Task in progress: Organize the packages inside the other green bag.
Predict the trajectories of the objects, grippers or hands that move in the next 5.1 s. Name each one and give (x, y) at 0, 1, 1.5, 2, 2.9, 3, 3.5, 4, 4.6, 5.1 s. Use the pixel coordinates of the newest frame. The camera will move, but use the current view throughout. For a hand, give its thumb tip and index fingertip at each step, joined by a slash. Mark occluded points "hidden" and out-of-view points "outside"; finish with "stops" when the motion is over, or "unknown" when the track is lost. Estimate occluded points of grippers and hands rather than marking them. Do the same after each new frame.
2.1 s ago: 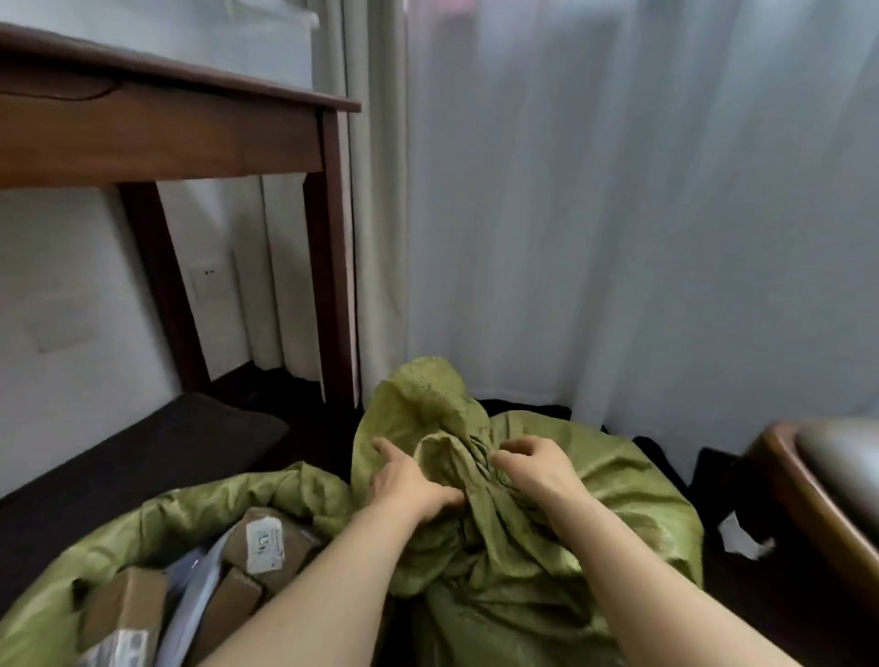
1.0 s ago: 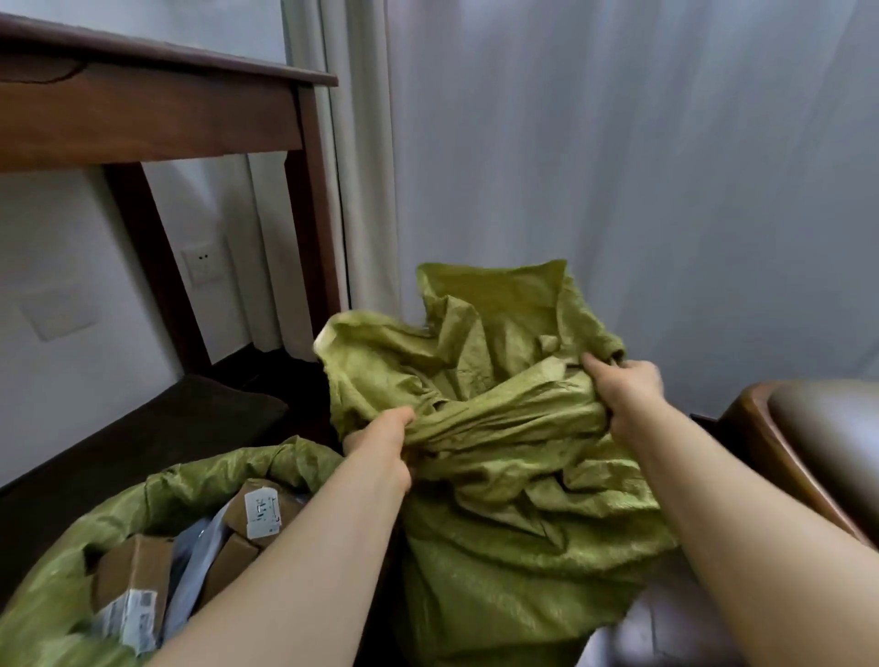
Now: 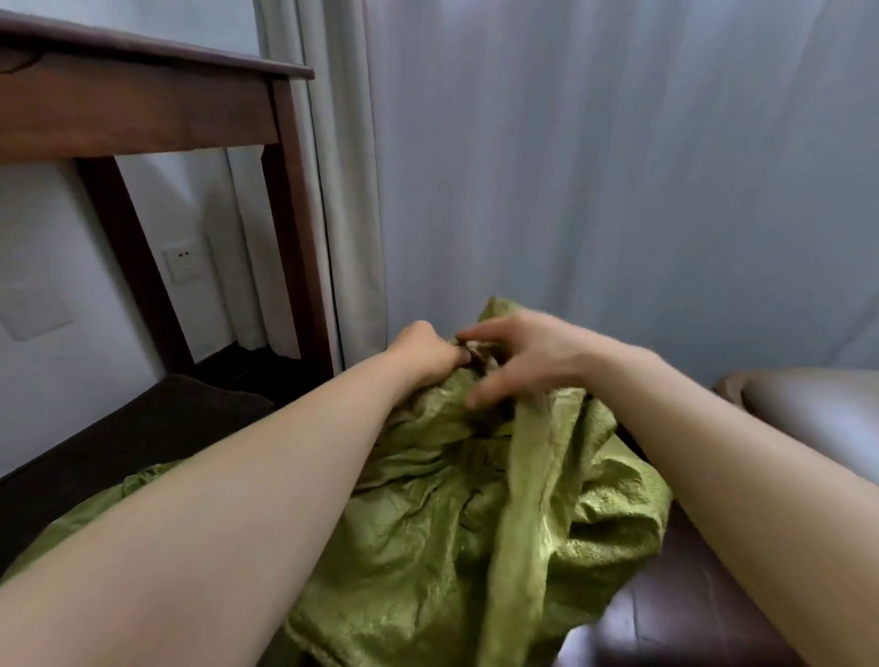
green woven sack: (488, 516) (520, 533) (523, 521) (539, 516) (526, 512) (530, 512) (515, 520) (485, 518) (487, 492) (522, 518)
left hand: (476, 355)/(452, 369) (477, 434)/(496, 407) (504, 376)/(497, 342) (523, 478)/(511, 359) (502, 419)/(453, 390) (474, 408)/(459, 418) (355, 346)/(381, 366) (357, 357)/(364, 361) (319, 461)/(319, 471) (508, 443)/(499, 357)
right hand: (462, 397)/(453, 335) (533, 493)/(544, 481) (489, 396)/(471, 336) (549, 338)/(548, 339) (572, 313)/(536, 347) (583, 315)/(543, 348) (550, 419)/(586, 417) (526, 491)/(539, 487) (570, 381)/(535, 373) (566, 428)/(569, 452)

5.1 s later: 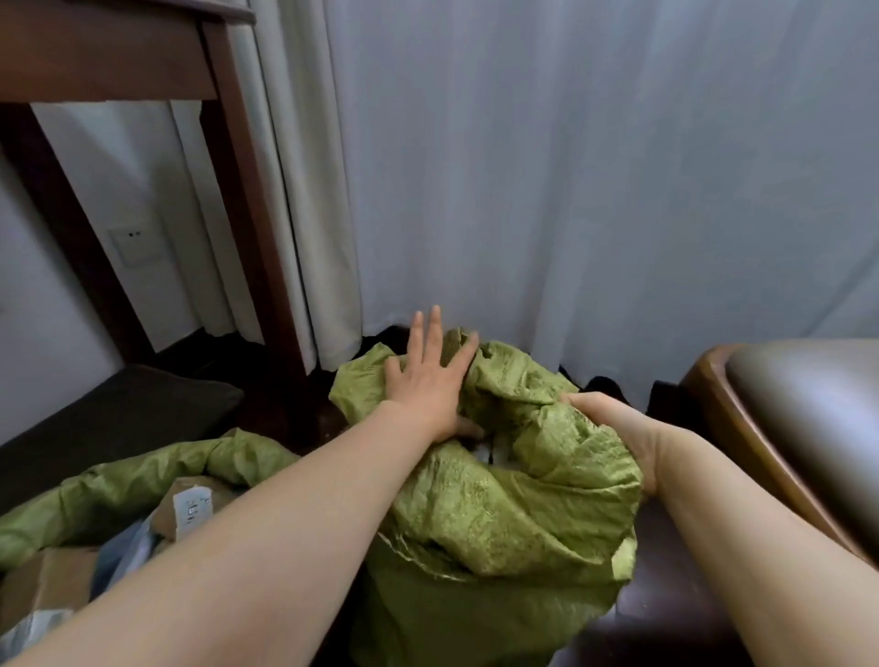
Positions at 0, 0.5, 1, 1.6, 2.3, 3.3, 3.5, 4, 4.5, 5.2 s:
green woven sack: (494, 509) (506, 497) (500, 513) (516, 549) (504, 537) (550, 509) (524, 478) (501, 443) (490, 445) (445, 365)
left hand: (480, 428)/(471, 336) (488, 349)/(487, 374) (501, 403)/(486, 311) (472, 378)/(449, 388) (419, 452)/(381, 420) (433, 488)/(410, 489) (334, 437)/(358, 438) (422, 388)/(407, 401) (338, 369)/(364, 365) (348, 333)/(354, 336)
right hand: (540, 411)/(542, 438) (572, 346)/(558, 301) (492, 342)/(502, 368) (475, 368)/(479, 363) (539, 372)/(548, 388) (567, 365)/(568, 380) (601, 364)/(580, 373) (549, 307)/(537, 342) (559, 341)/(559, 392) (498, 321)/(503, 321)

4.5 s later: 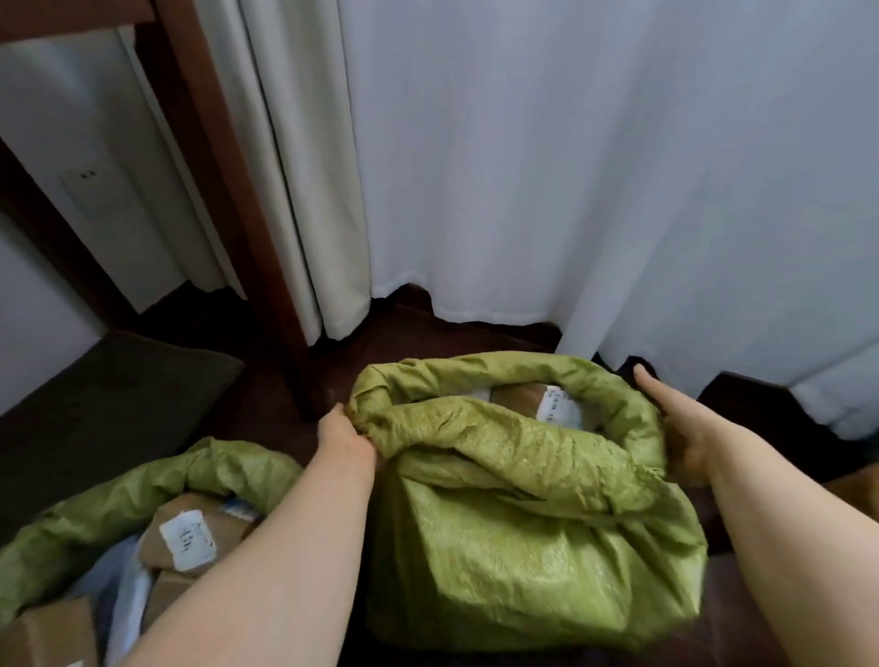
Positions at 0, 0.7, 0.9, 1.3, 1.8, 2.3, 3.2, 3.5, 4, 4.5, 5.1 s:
green woven sack: (533, 498) (480, 391) (476, 393) (500, 403) (501, 404) (495, 405) (492, 427) (490, 428) (482, 422) (504, 445) (490, 438)
left hand: (354, 394)/(383, 385) (363, 345)/(370, 344) (394, 340)/(342, 312) (446, 353)/(457, 340) (471, 390)/(443, 410) (444, 468)/(438, 435) (372, 360)/(344, 334) (474, 434)/(431, 363) (449, 338)/(412, 301) (426, 321)/(436, 325) (349, 376)/(319, 329)
right hand: (622, 373)/(611, 424) (550, 343)/(553, 339) (514, 337)/(531, 337) (558, 371)/(550, 388) (560, 376)/(526, 362) (513, 374)/(549, 384) (557, 327)/(573, 331) (592, 353)/(581, 341) (513, 309)/(530, 278) (529, 321)/(527, 329) (580, 395)/(585, 344)

